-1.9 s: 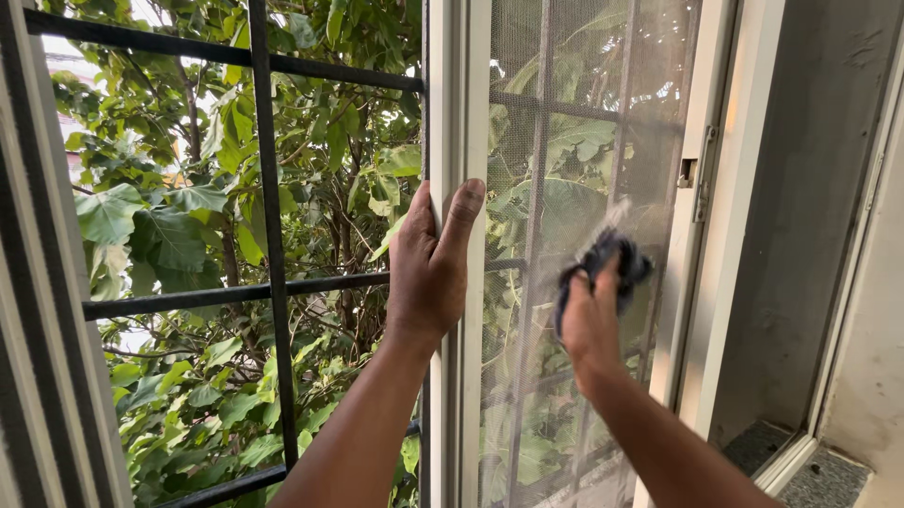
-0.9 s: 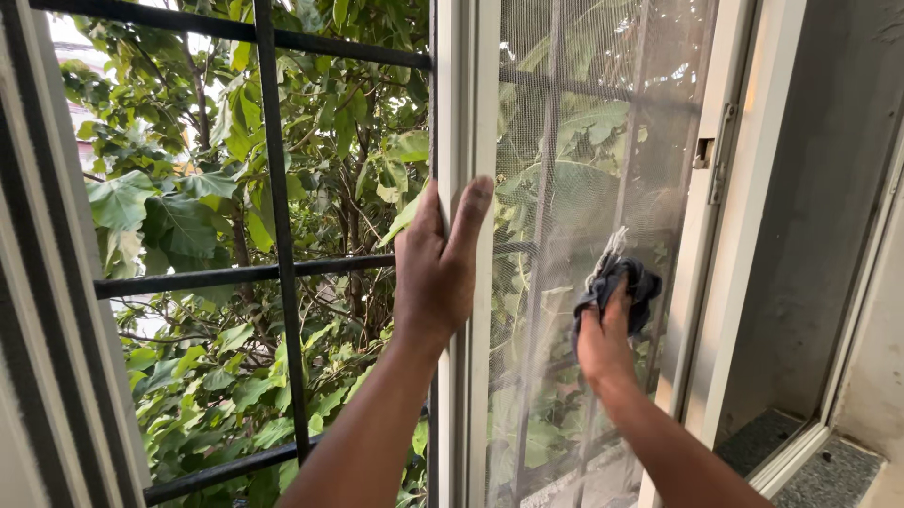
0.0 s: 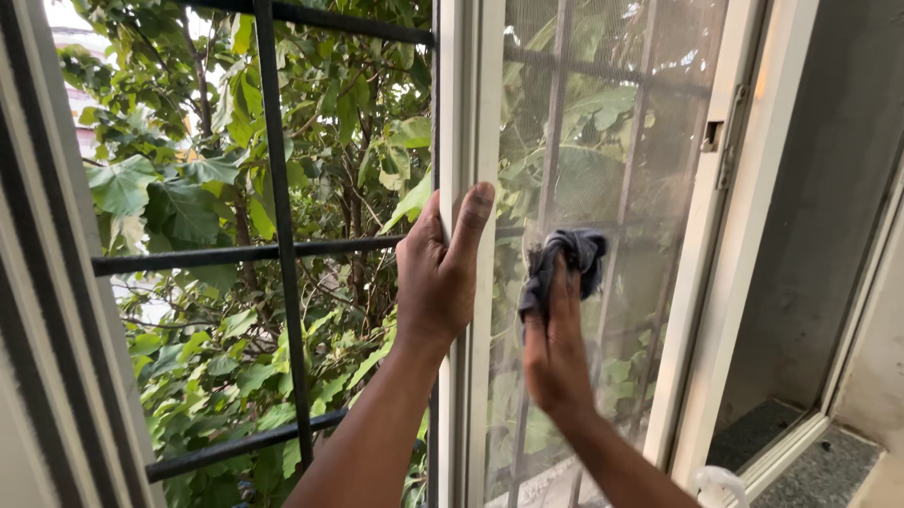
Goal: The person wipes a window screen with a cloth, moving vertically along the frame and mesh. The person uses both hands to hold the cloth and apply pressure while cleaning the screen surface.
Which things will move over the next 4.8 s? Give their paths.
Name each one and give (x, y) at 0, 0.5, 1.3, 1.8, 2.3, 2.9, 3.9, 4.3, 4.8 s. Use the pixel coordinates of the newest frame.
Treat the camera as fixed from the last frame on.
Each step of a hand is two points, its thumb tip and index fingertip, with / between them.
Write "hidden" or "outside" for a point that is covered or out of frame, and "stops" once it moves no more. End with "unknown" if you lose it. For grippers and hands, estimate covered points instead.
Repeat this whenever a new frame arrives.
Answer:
dark blue-grey cloth: (568, 265) (560, 284) (592, 317) (589, 322) (562, 332) (569, 349) (554, 371) (600, 387) (589, 394)
left hand: (481, 193)/(483, 218) (480, 207)/(485, 238) (486, 243)/(494, 254) (486, 272)/(488, 300) (480, 314)/(467, 356) (469, 330)/(463, 367) (459, 377)/(453, 414) stops
right hand: (537, 306)/(560, 252) (540, 312)/(570, 260) (562, 337)/(592, 298) (560, 347)/(583, 308) (542, 360)/(568, 317) (543, 377)/(570, 337) (526, 400)/(553, 357) (574, 389)/(606, 369) (559, 395)/(588, 367)

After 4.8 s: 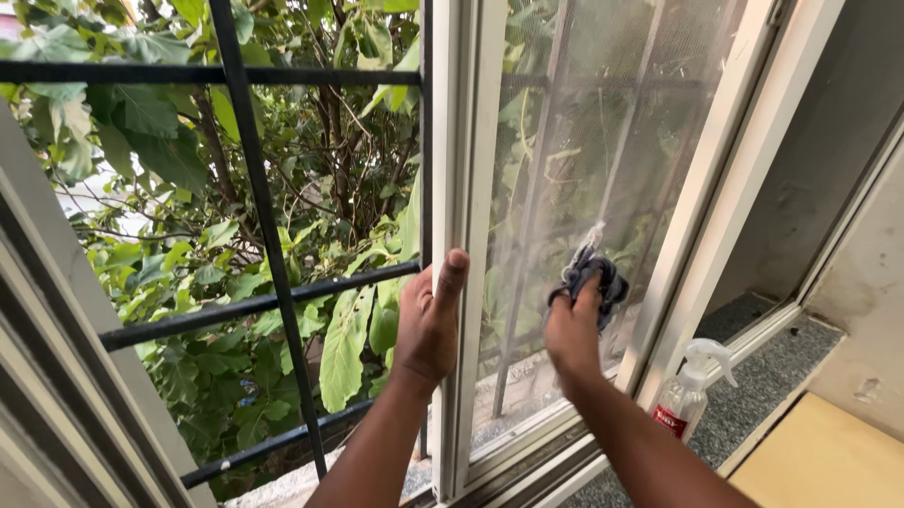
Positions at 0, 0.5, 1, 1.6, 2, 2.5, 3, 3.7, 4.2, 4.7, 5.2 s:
dark blue-grey cloth: (592, 285) (585, 196) (590, 133) (634, 66) outside outside outside outside outside outside outside
left hand: (454, 260)/(445, 303) (446, 159)/(453, 201) (483, 38)/(466, 132) outside outside outside outside outside outside outside outside
right hand: (559, 287)/(593, 258) (551, 229)/(586, 177) (561, 176)/(595, 116) (591, 112)/(637, 38) (597, 51)/outside outside outside outside outside outside outside

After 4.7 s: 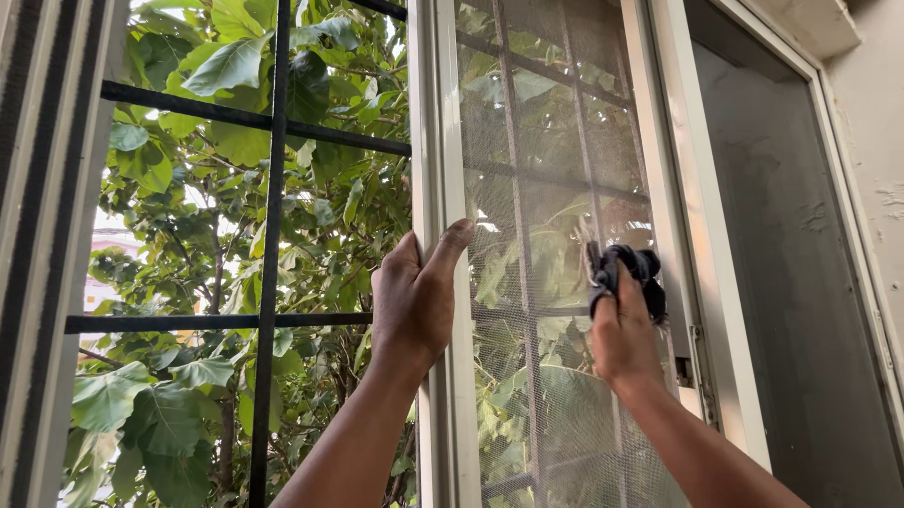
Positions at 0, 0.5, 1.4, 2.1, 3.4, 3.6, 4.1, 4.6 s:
dark blue-grey cloth: (626, 279) (580, 266) (624, 321) (613, 337) (447, 239) (458, 311) (462, 320) (460, 297)
left hand: (463, 223)/(441, 278) (463, 225)/(447, 276) (458, 228)/(441, 283) (453, 228)/(434, 291) (436, 212)/(427, 246) (456, 286)/(429, 315) (463, 295)/(447, 311) (464, 269)/(449, 268)
right hand: (603, 292)/(609, 254) (574, 301)/(572, 272) (603, 321)/(622, 293) (593, 353)/(619, 331) (509, 321)/(533, 268) (511, 325)/(533, 267) stops

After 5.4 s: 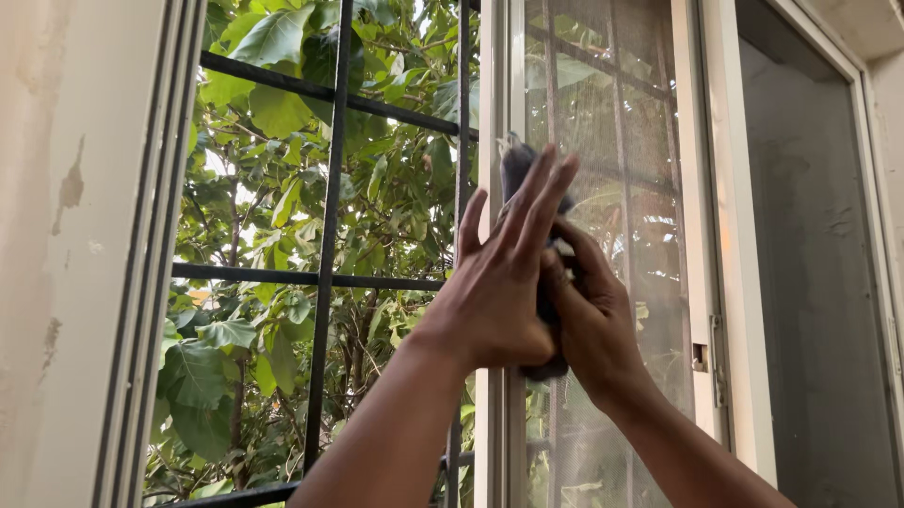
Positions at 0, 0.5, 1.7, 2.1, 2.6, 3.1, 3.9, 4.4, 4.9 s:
dark blue-grey cloth: (540, 265) (572, 258) (623, 281) (609, 286) (559, 301) (568, 311) (594, 368) (586, 403) (593, 422)
left hand: (539, 337)/(564, 163) (522, 262)/(459, 172) (516, 268)/(455, 170) (513, 271)/(456, 171) (520, 265)/(456, 171) (520, 267)/(459, 174) (522, 317)/(460, 213) (508, 363)/(441, 257) (501, 371)/(438, 269)
right hand: (551, 256)/(543, 217) (544, 281)/(555, 250) (599, 302)/(608, 277) (600, 312)/(622, 268) (553, 337)/(560, 289) (554, 354)/(567, 304) (577, 396)/(600, 346) (549, 442)/(587, 392) (566, 430)/(600, 394)

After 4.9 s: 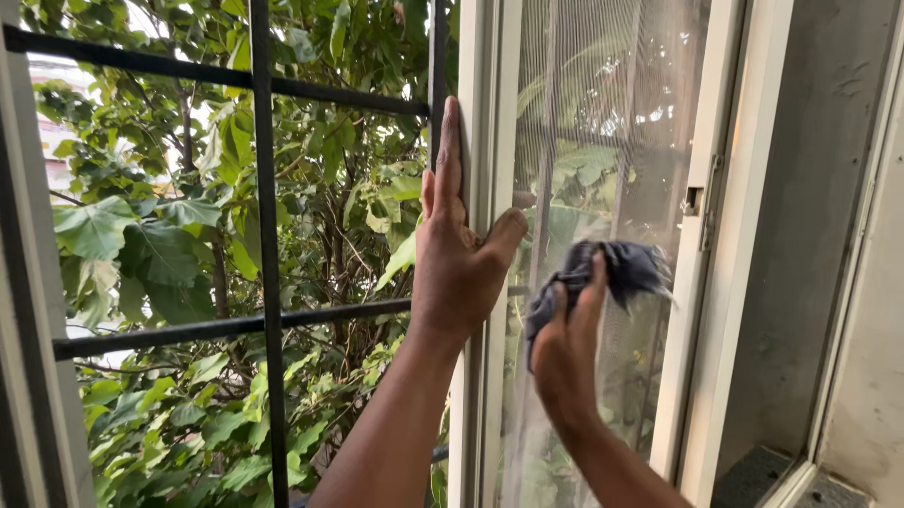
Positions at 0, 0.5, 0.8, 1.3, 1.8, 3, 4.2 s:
dark blue-grey cloth: (599, 279) (592, 289) (619, 315) (614, 333) (611, 346) (599, 404) (514, 279)
left hand: (516, 225)/(446, 103) (520, 251)/(452, 153) (522, 250)/(451, 164) (520, 247)/(449, 169) (517, 283)/(451, 218) (510, 277)/(468, 239) (461, 276)/(422, 209)
right hand: (571, 287)/(609, 252) (555, 308)/(592, 269) (584, 304)/(619, 283) (588, 321)/(621, 301) (581, 356)/(610, 317) (567, 402)/(595, 362) (479, 333)/(513, 295)

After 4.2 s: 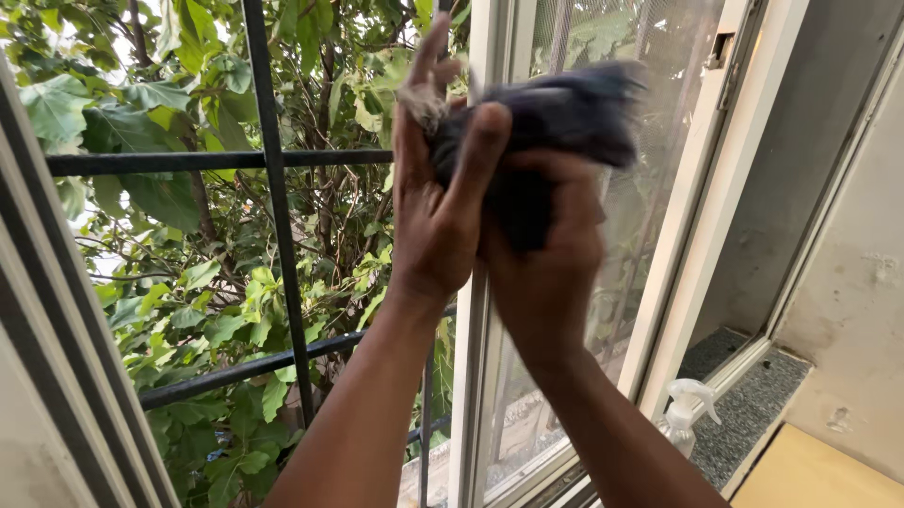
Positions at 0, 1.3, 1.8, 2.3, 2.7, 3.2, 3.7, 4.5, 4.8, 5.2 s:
dark blue-grey cloth: (530, 138) (509, 264) (515, 277) (521, 196) (489, 121) (571, 226) (572, 230) (546, 213) (588, 217) (571, 228)
left hand: (475, 128)/(428, 52) (500, 204)/(460, 244) (504, 217)/(473, 253) (498, 140)/(432, 151) (590, 197)/(532, 122) (516, 233)/(488, 213) (521, 215)/(492, 219) (514, 199)/(501, 205) stops
right hand: (486, 201)/(526, 159) (506, 196)/(546, 122) (517, 207)/(561, 143) (551, 183)/(563, 136) (528, 226)/(547, 154) (543, 210)/(578, 174) (546, 231)/(583, 189) (525, 226)/(570, 180) (568, 223)/(600, 203) (556, 245)/(593, 199)

